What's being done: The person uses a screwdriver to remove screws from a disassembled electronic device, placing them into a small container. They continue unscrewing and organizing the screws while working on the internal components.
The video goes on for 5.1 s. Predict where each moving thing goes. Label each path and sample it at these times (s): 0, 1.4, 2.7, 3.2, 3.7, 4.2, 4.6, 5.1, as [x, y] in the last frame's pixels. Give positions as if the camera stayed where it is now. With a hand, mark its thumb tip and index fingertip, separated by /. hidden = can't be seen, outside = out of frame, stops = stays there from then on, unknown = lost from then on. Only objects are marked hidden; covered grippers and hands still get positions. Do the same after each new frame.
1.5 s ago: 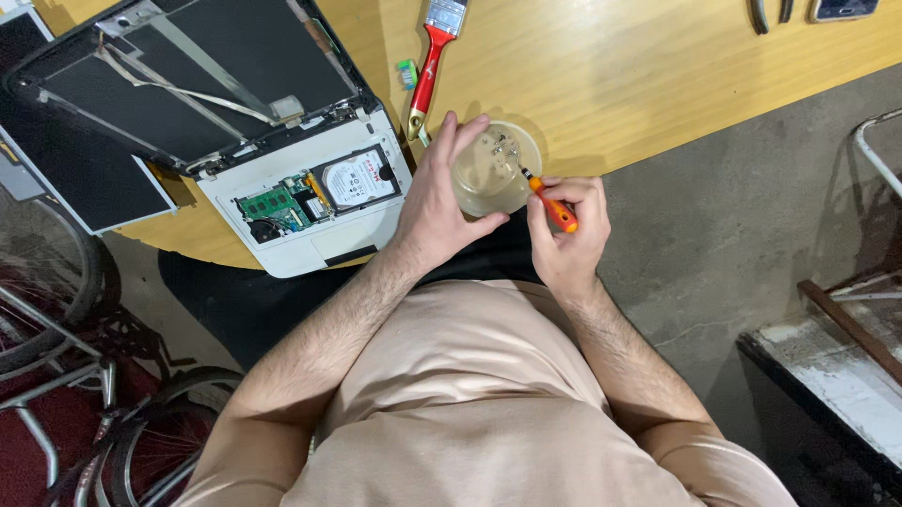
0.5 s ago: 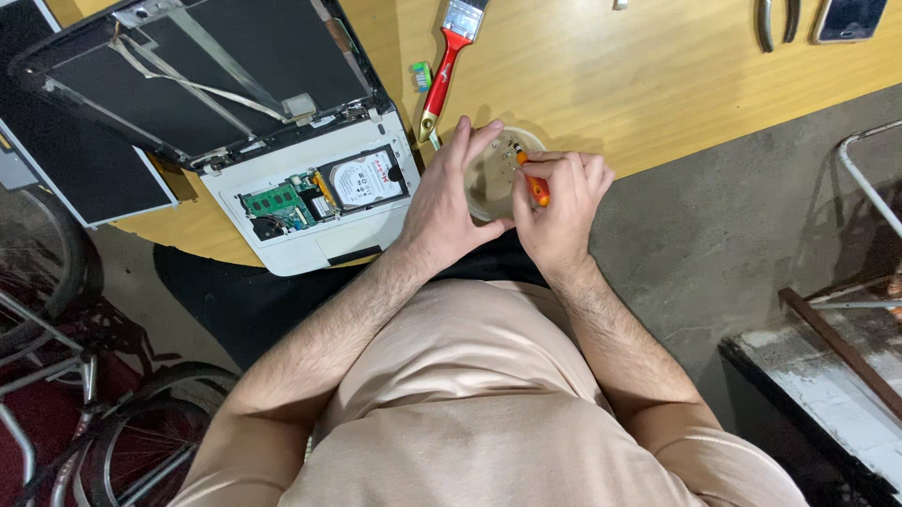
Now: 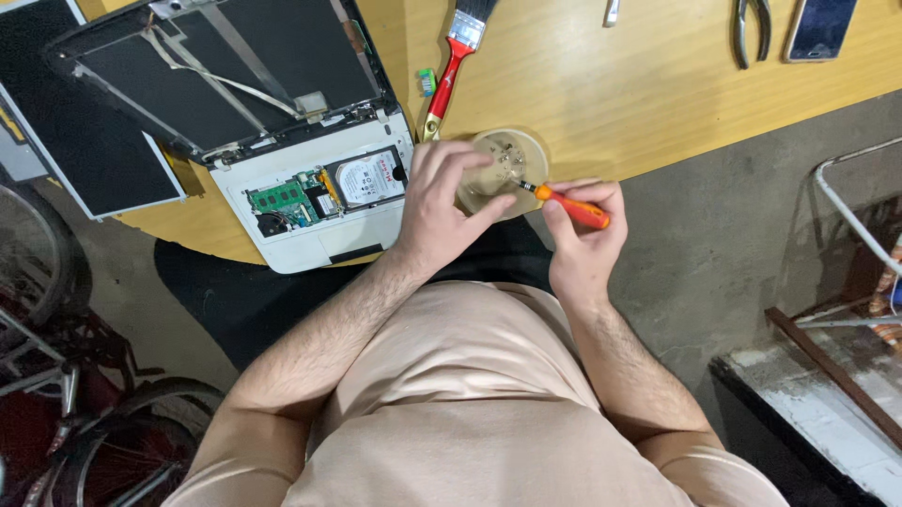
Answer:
orange-red handled screwdriver: [567, 206] [549, 223] [547, 226] [544, 222] [479, 233] [364, 242] [360, 248] [373, 252]
left hand: [514, 201]/[490, 160] [487, 208]/[493, 204] [483, 207]/[486, 202] [481, 205]/[486, 199] [392, 247]/[395, 245] [299, 266]/[274, 248] [284, 274]/[277, 266] [295, 278]/[295, 276]
right hand: [544, 197]/[568, 200] [529, 217]/[558, 218] [526, 220]/[555, 219] [523, 214]/[548, 212] [454, 235]/[487, 224] [350, 245]/[370, 228] [346, 251]/[365, 235] [357, 255]/[377, 239]

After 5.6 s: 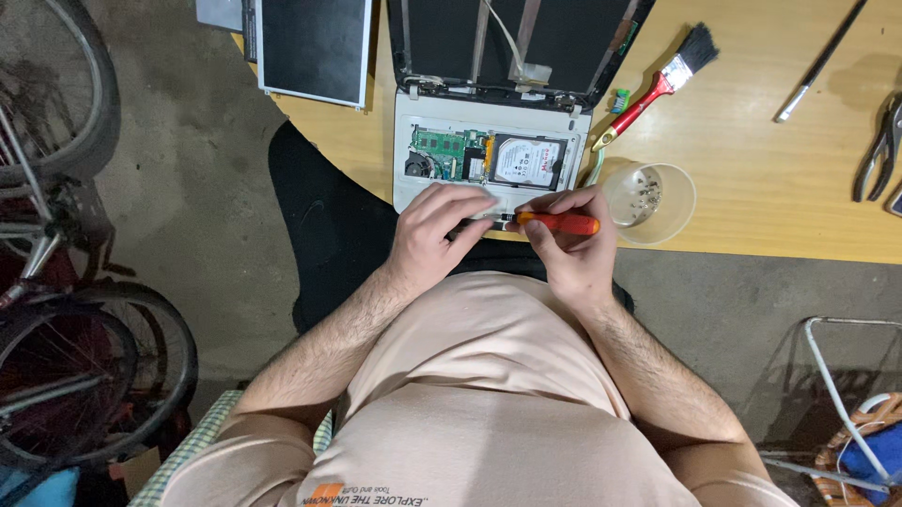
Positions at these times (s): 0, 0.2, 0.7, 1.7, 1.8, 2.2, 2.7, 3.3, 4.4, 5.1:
orange-red handled screwdriver: [550, 221] [545, 215] [460, 138] [467, 116] [468, 113] [435, 126] [426, 133] hidden [420, 126] [407, 114]
left hand: [492, 214]/[495, 202] [464, 208]/[462, 184] [397, 145]/[387, 126] [396, 141]/[389, 106] [396, 143]/[388, 108] [396, 144]/[386, 102] [398, 143]/[389, 102] [394, 142]/[397, 118] stops
right hand: [532, 221]/[557, 212] [532, 213]/[557, 203] [438, 139]/[457, 129] [455, 124]/[476, 101] [454, 120]/[481, 96] [425, 136]/[434, 111] [420, 136]/[421, 126] [405, 119]/[421, 117] [410, 131]/[413, 132] [393, 128]/[398, 121]

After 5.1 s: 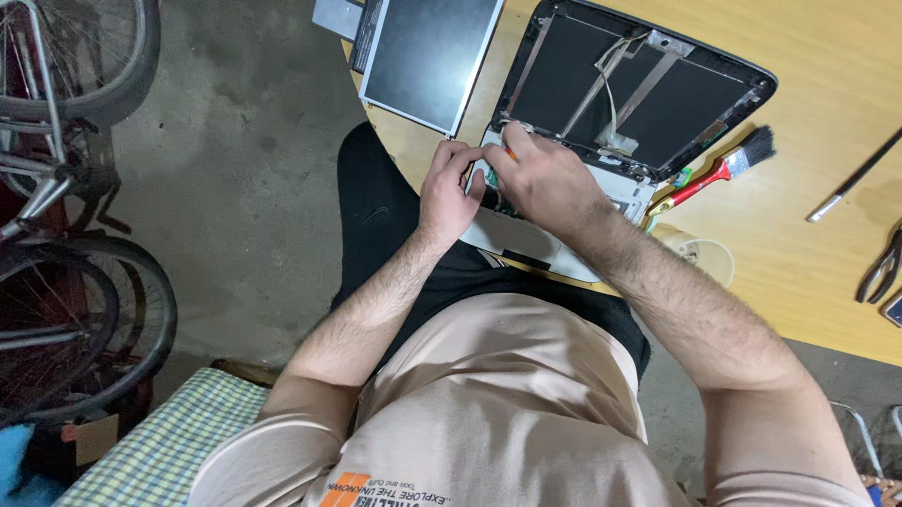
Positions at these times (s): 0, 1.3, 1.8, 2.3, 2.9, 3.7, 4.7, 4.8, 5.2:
orange-red handled screwdriver: [510, 154] [506, 169] hidden hidden hidden [502, 170] stops
left hand: [476, 171]/[484, 153] [486, 161]/[483, 125] stops
right hand: [494, 164]/[499, 158] [504, 167]/[518, 170] [505, 155]/[516, 159] [503, 154]/[520, 160] [498, 165]/[524, 163] [496, 174]/[513, 146] [494, 162]/[510, 156] stops

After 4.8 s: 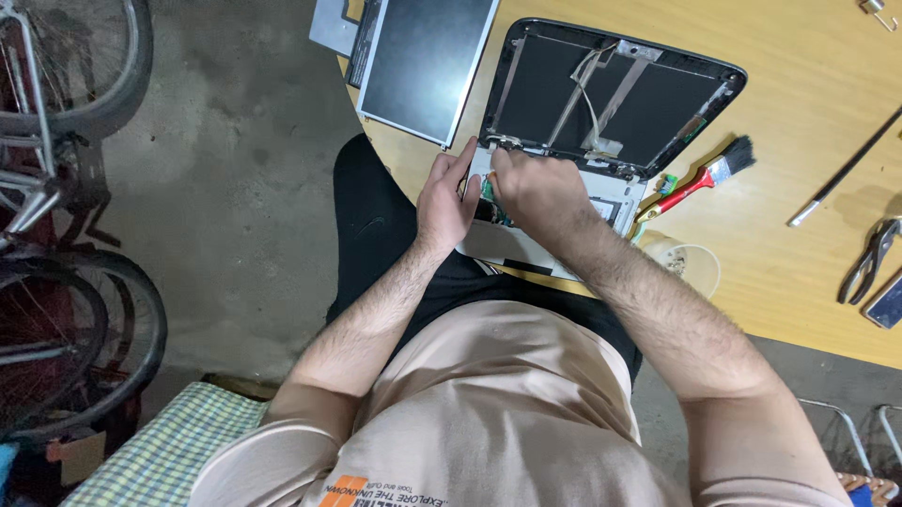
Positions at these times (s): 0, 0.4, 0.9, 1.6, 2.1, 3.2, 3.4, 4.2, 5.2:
orange-red handled screwdriver: [492, 177] [491, 178] [496, 177] hidden hidden [688, 371] [691, 369] [635, 330] [630, 325]
left hand: [474, 179]/[475, 139] [472, 178]/[474, 139] [474, 176]/[475, 138] [476, 178]/[476, 140] [493, 207]/[498, 196] [644, 345]/[634, 342] [656, 335]/[644, 352] [610, 317]/[612, 313] [604, 311]/[607, 306]
right hand: [490, 170]/[506, 170] [485, 170]/[502, 165] [486, 174]/[505, 167] [493, 165]/[509, 153] [510, 214]/[516, 211] [668, 353]/[662, 350] [676, 354]/[682, 353] [616, 328]/[624, 324] [616, 324]/[637, 316]

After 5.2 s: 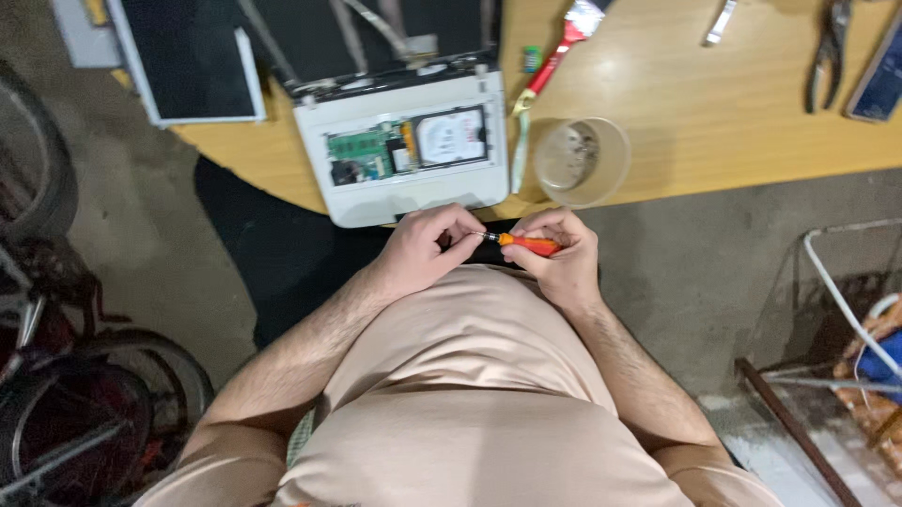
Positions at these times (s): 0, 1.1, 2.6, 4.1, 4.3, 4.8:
orange-red handled screwdriver: [523, 242] [627, 152] [455, 153] [448, 153] stops
left hand: [478, 241]/[478, 234] [587, 204]/[585, 111] [414, 197]/[402, 179] [414, 195]/[404, 172] stops
right hand: [507, 246]/[528, 229] [611, 140]/[620, 139] [436, 152]/[457, 142] [433, 150]/[452, 144] [434, 150]/[451, 145] [432, 161]/[447, 154]

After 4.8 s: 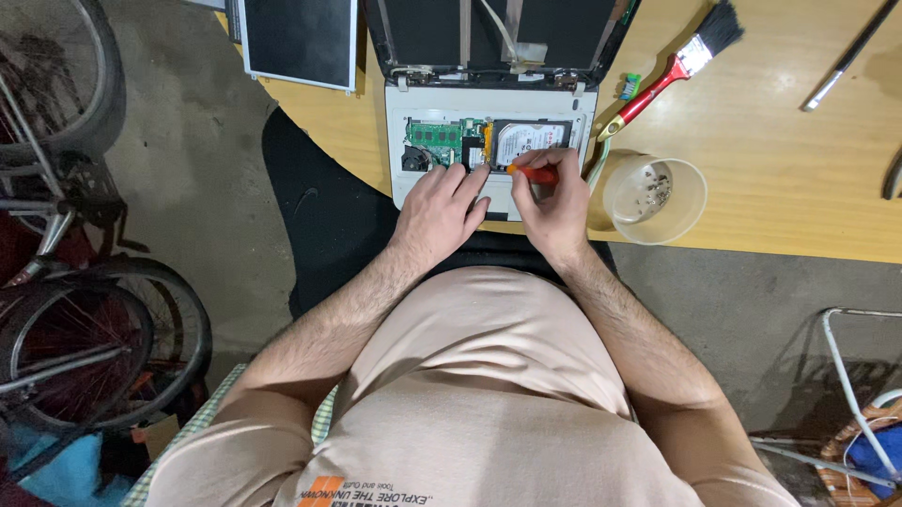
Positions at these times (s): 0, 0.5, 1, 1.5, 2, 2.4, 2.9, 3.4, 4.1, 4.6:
orange-red handled screwdriver: [531, 173] [529, 172] [513, 181] [500, 177] [485, 172] [493, 172] [494, 173] [488, 169] [495, 173] hidden
right hand: [515, 170]/[533, 168] [512, 169]/[532, 168] [501, 178]/[501, 178] [491, 163]/[512, 175] [501, 174]/[523, 188] [494, 186]/[517, 174] [497, 176]/[519, 162] [510, 176]/[517, 164] [488, 184]/[518, 168] [506, 181]/[523, 175]

